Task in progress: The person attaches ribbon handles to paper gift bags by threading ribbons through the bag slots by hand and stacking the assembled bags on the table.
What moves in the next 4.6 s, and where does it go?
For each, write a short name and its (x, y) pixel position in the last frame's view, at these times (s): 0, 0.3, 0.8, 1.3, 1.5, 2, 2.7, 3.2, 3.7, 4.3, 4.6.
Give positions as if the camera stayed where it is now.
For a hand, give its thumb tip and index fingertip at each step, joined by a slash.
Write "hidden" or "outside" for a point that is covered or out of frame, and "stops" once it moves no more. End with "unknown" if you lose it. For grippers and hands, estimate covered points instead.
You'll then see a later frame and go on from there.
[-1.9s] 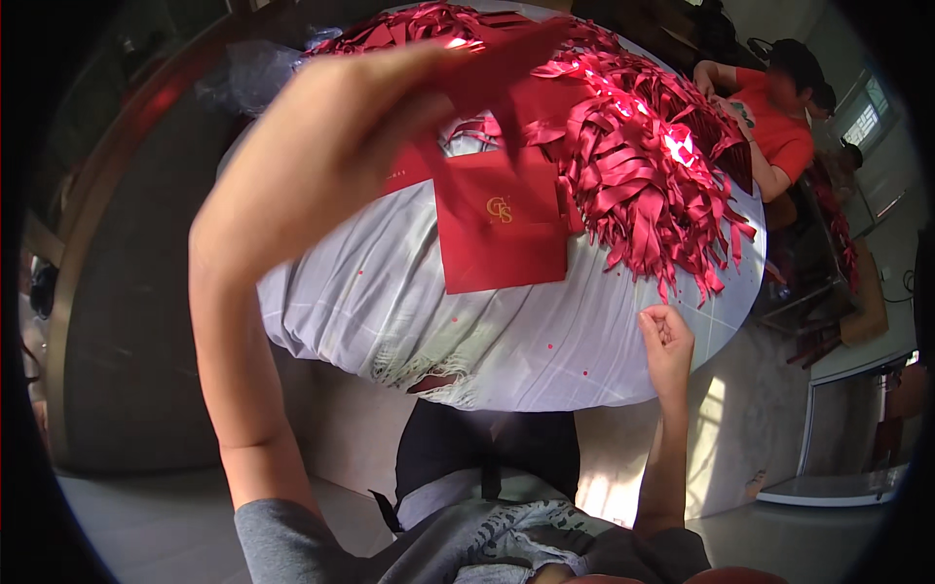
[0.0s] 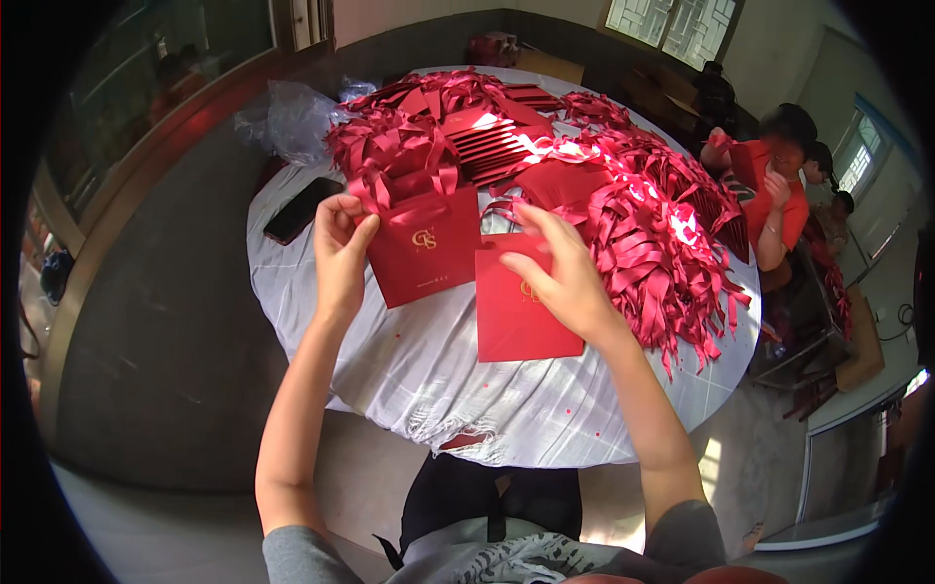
red gift bag with ribbon handles: (425, 248) (408, 260) (413, 307) (408, 303) (406, 292) (414, 285) (433, 236) (413, 246) (417, 211) stops
left hand: (366, 219)/(350, 203) (334, 215)/(349, 215) (366, 215)/(395, 188) (377, 159)/(371, 163) (357, 160)/(337, 155) (381, 206)/(360, 183) (421, 256)/(434, 224) (402, 241)/(362, 181) (383, 207)/(368, 154) (379, 190)/(381, 156) (418, 220)/(418, 201)
right hand: (512, 266)/(527, 219) (451, 237)/(450, 209) (477, 302)/(451, 286) (468, 294)/(441, 275) (463, 282)/(447, 265) (469, 279)/(451, 257) (465, 158)/(477, 139) outside/(786, 554) outside (811, 564)/(808, 555) (817, 557)/(807, 553)

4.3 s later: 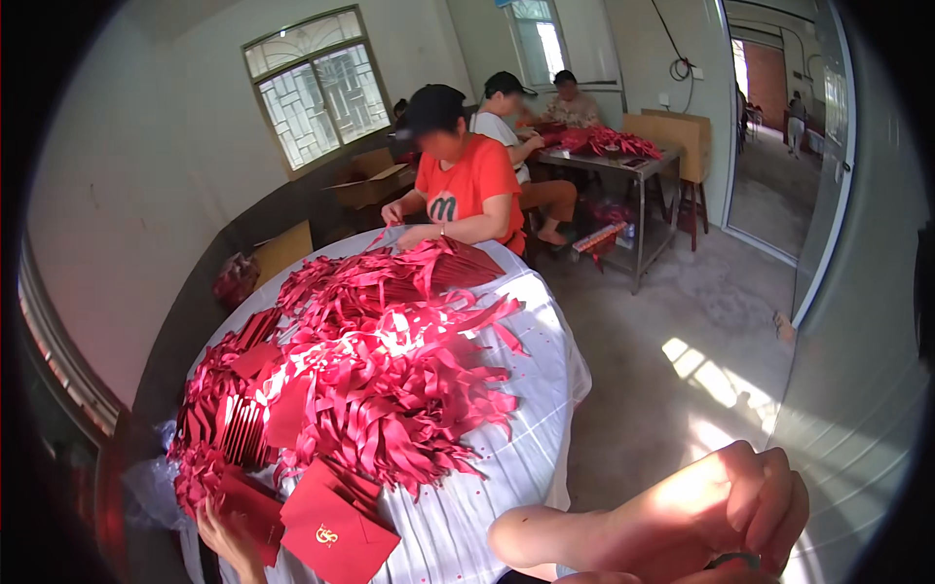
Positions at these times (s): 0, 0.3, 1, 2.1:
left hand: (225, 518)/(203, 500) (247, 531)/(234, 521) (247, 540)/(239, 529) (308, 541)/(297, 530)
right hand: (775, 553)/(749, 560) (772, 550)/(752, 551) outside (300, 583)/(294, 566)

